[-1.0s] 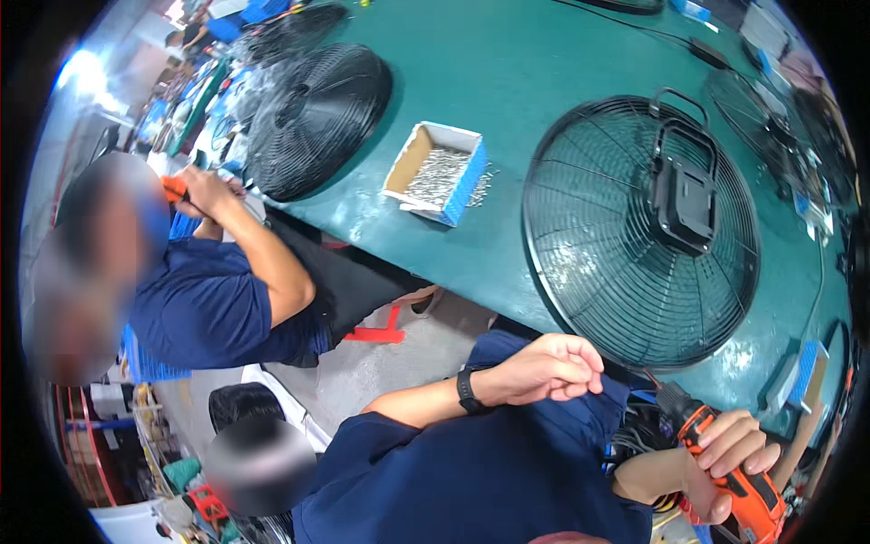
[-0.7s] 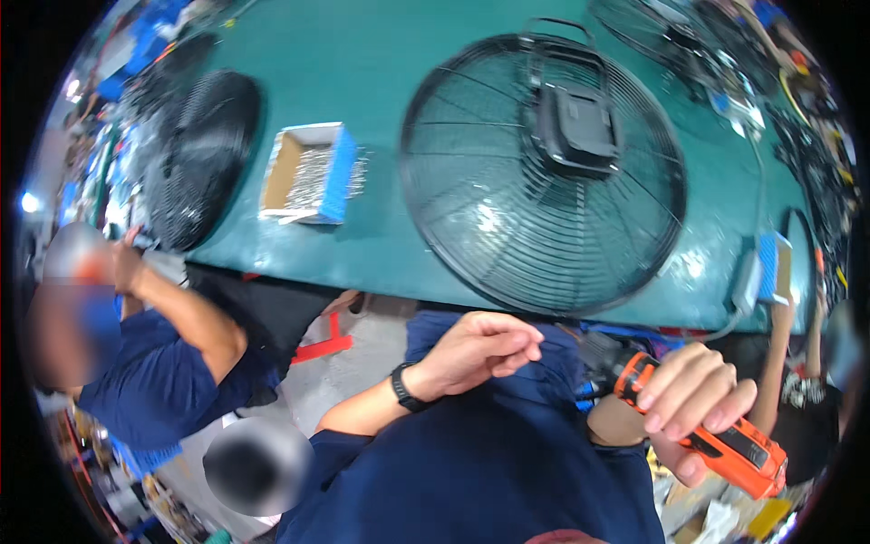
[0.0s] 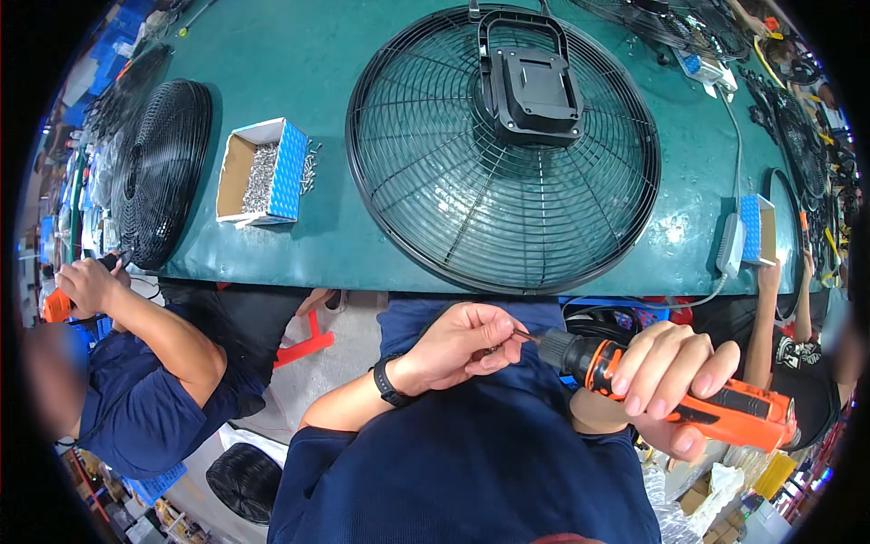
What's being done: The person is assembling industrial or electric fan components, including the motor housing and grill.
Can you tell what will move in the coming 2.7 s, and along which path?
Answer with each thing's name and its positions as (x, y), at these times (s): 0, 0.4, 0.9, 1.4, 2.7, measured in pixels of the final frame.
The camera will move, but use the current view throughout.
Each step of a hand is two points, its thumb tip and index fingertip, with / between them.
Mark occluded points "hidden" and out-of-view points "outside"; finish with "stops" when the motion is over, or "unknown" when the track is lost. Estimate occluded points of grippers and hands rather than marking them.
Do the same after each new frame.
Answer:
orange and black electric screwdriver: (673, 389) (673, 389) (663, 372) (642, 336) (710, 244)
small silver screw: (521, 333) (529, 331) (529, 298) stops
small bunch of silver screws: (484, 354) (502, 347) (522, 341) (511, 344) hidden
left hand: (504, 321)/(525, 336) (516, 326)/(537, 329) (529, 299)/(545, 330) (526, 305)/(538, 337) (383, 255)/(379, 221)
right hand: (671, 446)/(707, 382) (669, 433)/(703, 372) (633, 411)/(681, 345) (596, 369)/(638, 291) (720, 227)/(698, 196)

